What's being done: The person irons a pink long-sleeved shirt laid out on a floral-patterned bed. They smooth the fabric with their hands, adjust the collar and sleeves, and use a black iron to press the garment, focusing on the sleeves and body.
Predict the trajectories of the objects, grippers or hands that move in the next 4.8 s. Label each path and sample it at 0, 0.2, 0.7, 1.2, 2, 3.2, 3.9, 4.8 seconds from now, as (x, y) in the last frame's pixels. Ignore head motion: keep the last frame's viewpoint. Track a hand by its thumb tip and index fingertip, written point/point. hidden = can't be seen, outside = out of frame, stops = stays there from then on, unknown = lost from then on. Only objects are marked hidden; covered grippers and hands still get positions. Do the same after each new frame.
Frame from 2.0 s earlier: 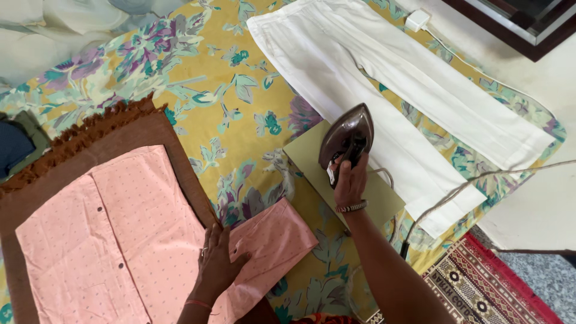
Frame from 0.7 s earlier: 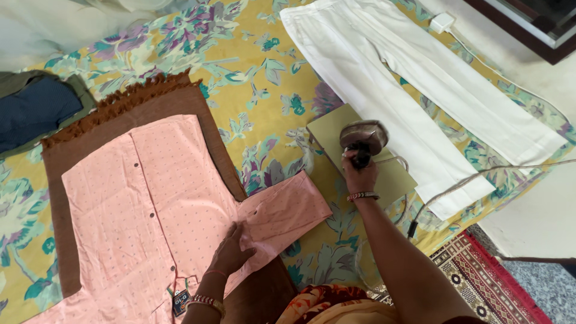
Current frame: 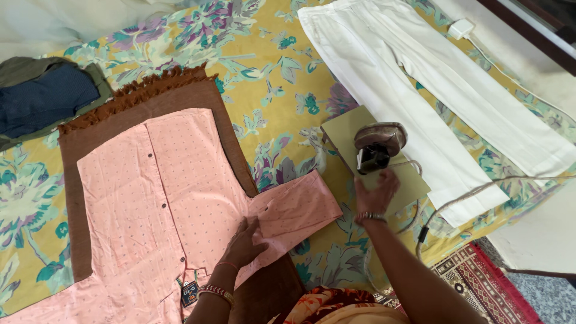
left hand: (267, 245)/(256, 217) (268, 235)/(256, 219) (266, 212)/(264, 225) (277, 209)/(278, 209) (293, 199)/(302, 197) (301, 206)/(294, 198) (301, 206)/(303, 193) (300, 197)/(299, 189)
right hand: (357, 178)/(380, 169) (328, 214)/(336, 201) (313, 230)/(311, 213) (306, 213)/(306, 207) (301, 203)/(308, 193) (308, 201)/(309, 196) (309, 203)/(307, 201) (304, 198)/(309, 188)

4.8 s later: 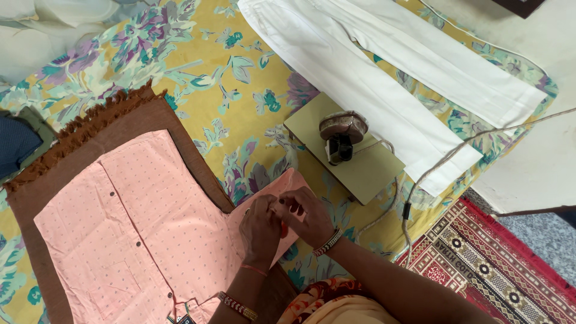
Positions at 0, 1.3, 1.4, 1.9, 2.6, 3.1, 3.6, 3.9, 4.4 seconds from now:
left hand: (276, 208)/(272, 201) (281, 219)/(285, 216) (271, 215)/(283, 214) (267, 215)/(269, 220) (271, 215)/(274, 212) (270, 212)/(270, 221) (269, 215)/(266, 224) (269, 219)/(270, 220) (267, 217)/(274, 224)
right hand: (280, 211)/(283, 198) (278, 209)/(282, 206) (277, 210)/(281, 207) (283, 213)/(279, 206) (281, 214)/(279, 202) (280, 216)/(280, 202) (278, 216)/(280, 206) (280, 216)/(285, 209) (275, 219)/(281, 211)

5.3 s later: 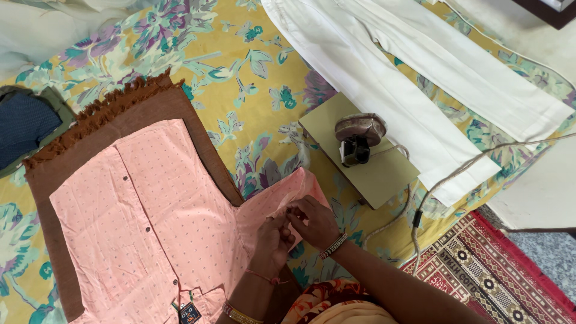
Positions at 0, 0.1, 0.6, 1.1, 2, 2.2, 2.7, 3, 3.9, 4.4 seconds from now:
pink long-sleeved shirt: (152, 229) (152, 230) (149, 234) (153, 231) (144, 236) (146, 233) (154, 240) (162, 243) (172, 259) (167, 252)
left hand: (282, 214)/(279, 218) (281, 214)/(279, 219) (269, 220)/(278, 213) (298, 213)/(289, 211) (277, 194)/(280, 200) (263, 220)/(265, 228) (262, 235)/(246, 225) (279, 261)/(268, 243) outside outside
right hand: (289, 214)/(291, 206) (290, 213)/(291, 206) (296, 200)/(297, 196) (301, 195)/(302, 188) (299, 216)/(300, 206) (299, 220)/(305, 214) (308, 244)/(302, 237) (295, 244)/(286, 217) (297, 278)/(283, 244) (285, 290)/(280, 264)

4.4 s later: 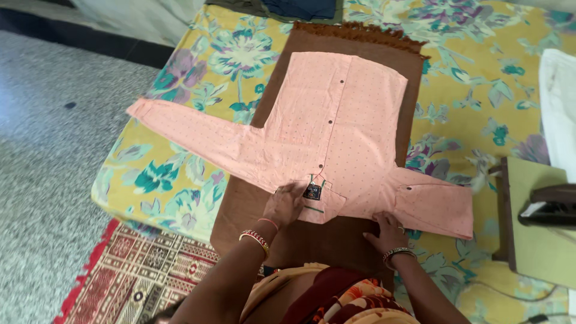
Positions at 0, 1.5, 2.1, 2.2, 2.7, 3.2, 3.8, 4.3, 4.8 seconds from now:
black electric iron: (551, 207) (551, 179) outside outside (492, 245) (378, 196) (361, 191) (358, 151) (347, 183)
pink long-sleeved shirt: (328, 138) (321, 123) (325, 131) stops
left hand: (301, 203)/(302, 187) (287, 192)/(296, 173) (291, 205)/(279, 179) (292, 201)/(279, 175) (314, 198)/(312, 176) (300, 204)/(302, 184) (309, 200)/(289, 168) stops
right hand: (366, 236)/(375, 217) (521, 192)/(547, 201) outside outside (512, 225)/(506, 227) (378, 173)/(379, 177) (362, 168)/(372, 179) (355, 127)/(368, 136) (342, 164)/(356, 167)

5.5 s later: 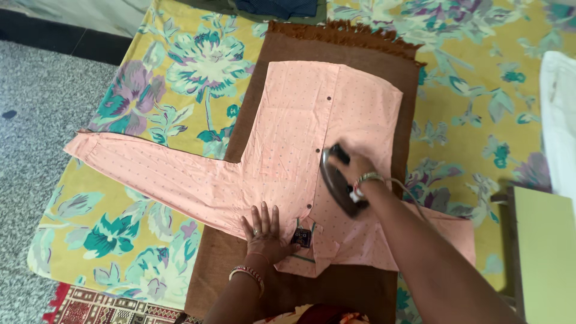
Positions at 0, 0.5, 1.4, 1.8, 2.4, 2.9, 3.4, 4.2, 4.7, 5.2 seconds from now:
black electric iron: (343, 179) (344, 232) (350, 204) (349, 227) (371, 155) (345, 230) (345, 196) (349, 210) (348, 216) (355, 156)
right hand: (328, 158)/(344, 151) (332, 224)/(344, 212) (334, 191)/(346, 185) (338, 216)/(351, 203) (360, 135)/(376, 141) (330, 218)/(340, 209) (336, 183)/(348, 174) (336, 197)/(349, 188) (338, 204)/(352, 201) (345, 140)/(357, 143)

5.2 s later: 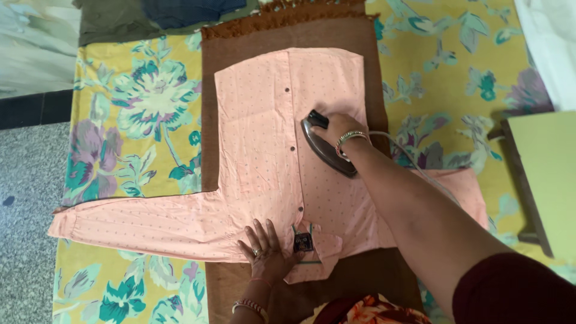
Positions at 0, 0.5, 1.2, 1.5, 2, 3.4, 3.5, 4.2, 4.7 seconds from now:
black electric iron: (329, 143) (344, 219) (343, 176) (340, 140) (348, 201) outside outside outside outside
pink long-sleeved shirt: (294, 166) (294, 166) (294, 166) (294, 166) (294, 166) (294, 166) (294, 166) (294, 166) (329, 115)
left hand: (304, 254)/(266, 221) (307, 253)/(266, 219) (306, 256)/(267, 221) (304, 256)/(267, 222) (307, 251)/(270, 217) (390, 203)/(370, 170) (390, 197)/(365, 171) (388, 167)/(384, 169) (426, 156)/(422, 154)
right hand: (313, 131)/(328, 128) (324, 216)/(330, 199) (322, 167)/(334, 159) (322, 129)/(333, 118) (332, 181)/(347, 189) outside outside outside outside

